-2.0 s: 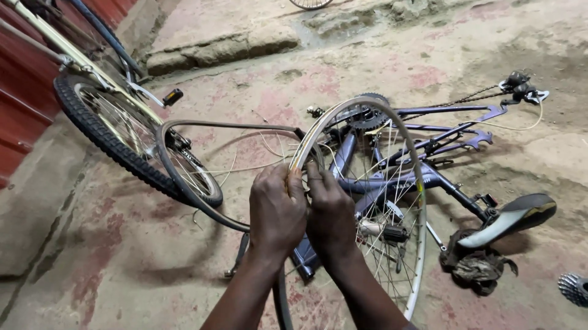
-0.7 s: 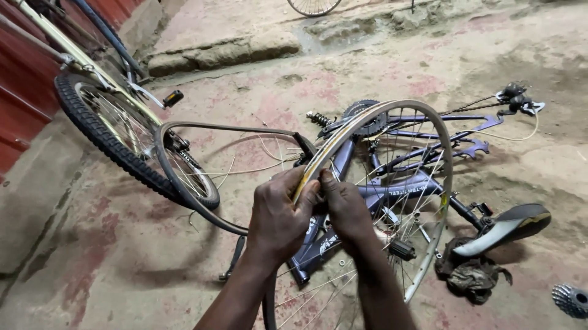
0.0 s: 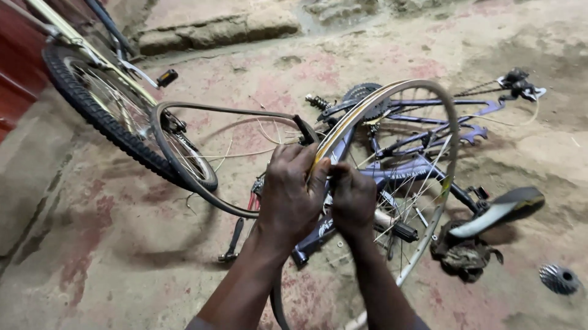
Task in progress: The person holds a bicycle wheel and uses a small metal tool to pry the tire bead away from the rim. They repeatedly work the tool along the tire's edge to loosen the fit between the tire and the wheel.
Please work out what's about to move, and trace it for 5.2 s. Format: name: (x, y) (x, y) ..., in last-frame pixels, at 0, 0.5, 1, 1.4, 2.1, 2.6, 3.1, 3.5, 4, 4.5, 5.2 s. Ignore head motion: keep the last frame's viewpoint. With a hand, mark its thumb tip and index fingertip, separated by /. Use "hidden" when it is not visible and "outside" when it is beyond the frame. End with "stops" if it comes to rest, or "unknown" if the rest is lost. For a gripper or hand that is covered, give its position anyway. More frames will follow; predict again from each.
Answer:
left hand: (327, 160)/(322, 148) (326, 156)/(323, 166) (328, 157)/(323, 155) (332, 158)/(328, 153) (322, 149)/(329, 145) (320, 146)/(318, 146) (330, 164)/(324, 143) (329, 155)/(322, 144) (317, 152)/(313, 145) (324, 152)/(320, 145) (319, 155)/(313, 151)
right hand: (340, 162)/(324, 180) (327, 170)/(327, 160) (344, 157)/(334, 202) (337, 160)/(331, 159) (336, 147)/(332, 190) (321, 177)/(319, 162) (332, 153)/(322, 163) (323, 180)/(324, 159) (319, 176)/(327, 160) (332, 153)/(321, 180) (321, 182)/(324, 171)

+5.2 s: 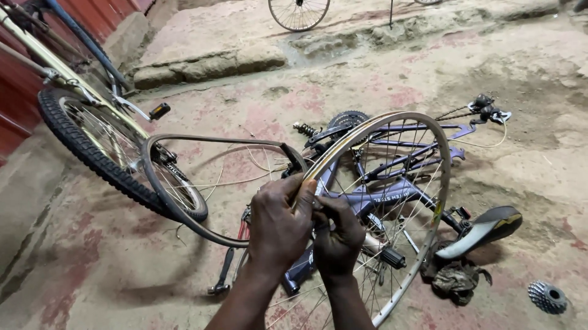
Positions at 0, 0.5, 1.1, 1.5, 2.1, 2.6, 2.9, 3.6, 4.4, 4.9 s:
right hand: (313, 209)/(316, 199) (344, 198)/(309, 204) (317, 198)/(322, 196) (318, 190)/(313, 192) (318, 197)/(327, 189) (311, 210)/(322, 196) (320, 194)/(320, 193) (319, 194)/(322, 194) (321, 190)/(312, 201) (319, 201)/(324, 190)

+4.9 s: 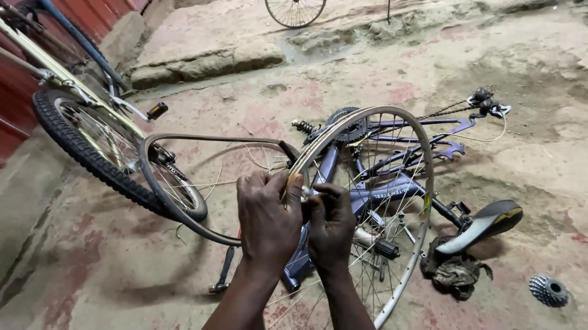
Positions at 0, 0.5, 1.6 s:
left hand: (297, 178)/(288, 177) (300, 178)/(298, 172) (291, 176)/(299, 189)
right hand: (309, 198)/(314, 187) (292, 209)/(310, 179) (306, 199)/(315, 190)

